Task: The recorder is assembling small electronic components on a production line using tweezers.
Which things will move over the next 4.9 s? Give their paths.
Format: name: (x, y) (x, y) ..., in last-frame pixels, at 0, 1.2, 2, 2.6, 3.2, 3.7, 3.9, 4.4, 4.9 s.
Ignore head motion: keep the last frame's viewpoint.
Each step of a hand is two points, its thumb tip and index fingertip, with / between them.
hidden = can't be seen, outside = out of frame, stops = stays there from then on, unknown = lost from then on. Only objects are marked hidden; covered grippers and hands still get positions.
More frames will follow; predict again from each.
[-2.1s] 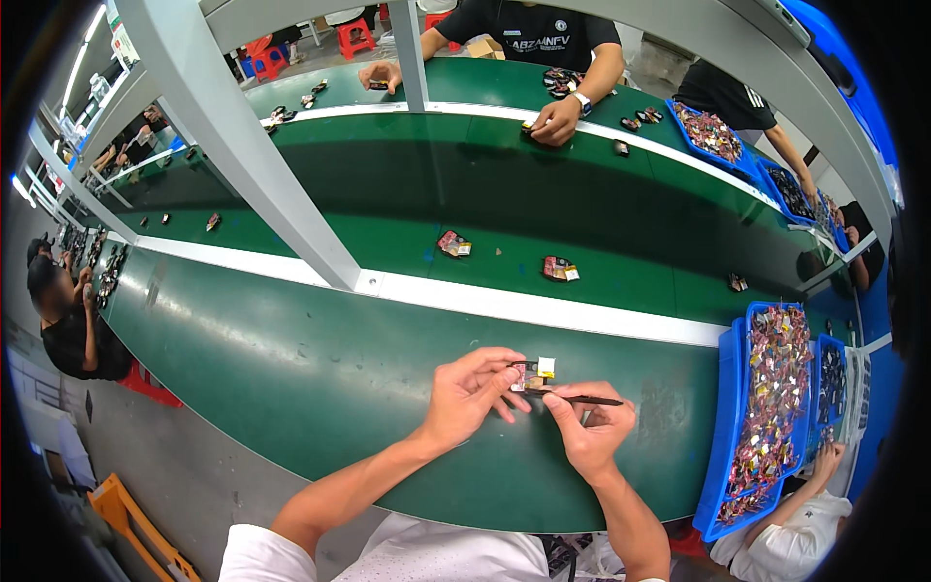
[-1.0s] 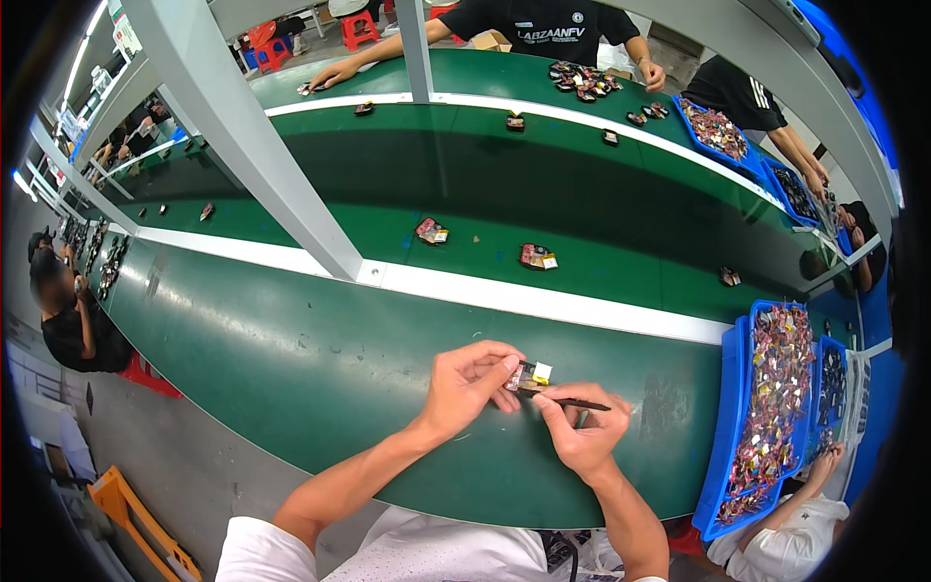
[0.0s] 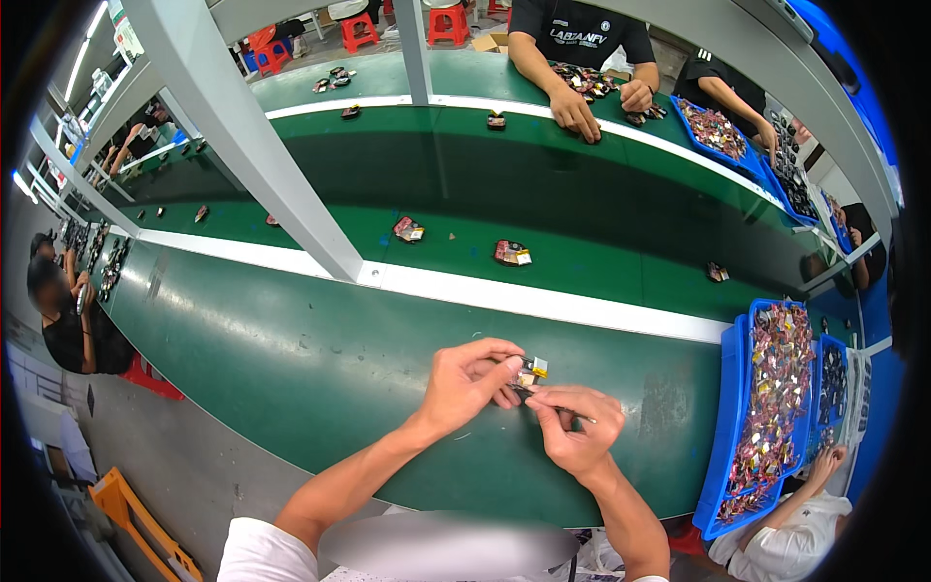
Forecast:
black tweezers: (559, 404) (577, 368) (559, 370) (575, 372) (567, 375) (577, 368) (576, 368) (571, 387) (570, 388)
small electronic module with battery: (528, 374) (438, 245) stops
small electronic module with battery: (512, 253) hidden (464, 260) (525, 357) (528, 366) stops
left hand: (517, 364)/(522, 354) (489, 226)/(479, 214) (450, 248)/(443, 249) (505, 345)/(508, 335) (516, 360)/(521, 347) (517, 366)/(527, 350) (520, 364)/(526, 351) (516, 356)/(525, 347) (516, 354)/(525, 346)
right hand: (534, 397)/(543, 397) (558, 361)/(569, 357) (543, 368)/(553, 365) (551, 373)/(560, 368) (543, 377)/(552, 369) (550, 371)/(557, 363) (552, 375)/(559, 367) (546, 381)/(555, 379) (542, 382)/(552, 379)

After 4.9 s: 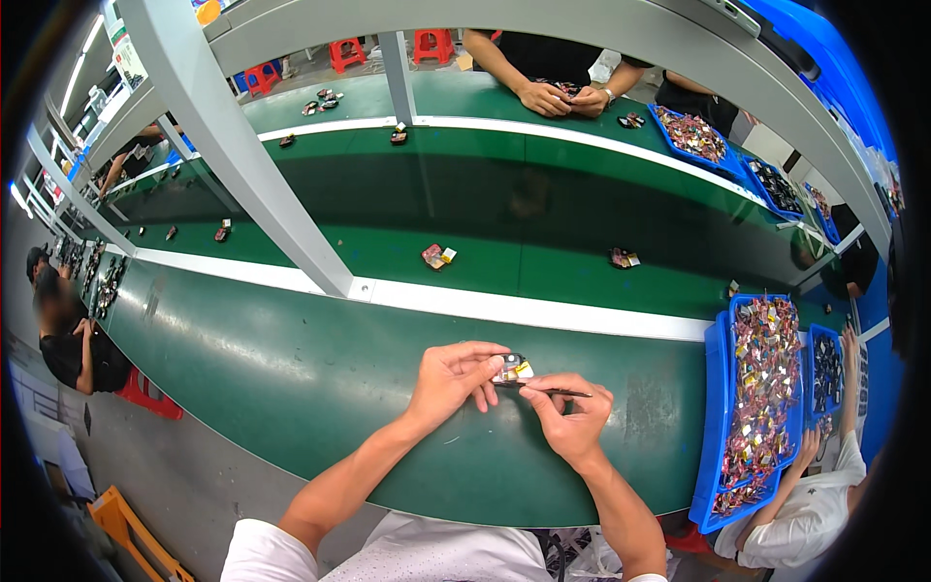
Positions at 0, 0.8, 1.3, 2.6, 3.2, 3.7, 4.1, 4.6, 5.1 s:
black tweezers: (553, 390) (545, 393) (540, 408) (545, 379) (550, 378) (564, 369) stops
small electronic module with battery: (512, 370) (509, 372) (510, 376) (448, 253) stops
small electronic module with battery: (624, 258) (624, 258) (624, 258) (574, 252) (547, 311) (510, 366) stops
left hand: (499, 360)/(508, 352) (497, 361)/(503, 355) (505, 371)/(508, 359) (561, 235)/(553, 238) (516, 291)/(512, 292) (501, 356)/(500, 350) (503, 359)/(502, 349) (507, 362)/(508, 352) (507, 360)/(512, 353)
right hand: (526, 386)/(534, 382) (520, 392)/(528, 385) (518, 397)/(518, 398) (525, 375)/(536, 372) (524, 377)/(534, 368) (540, 371)/(548, 365) stops

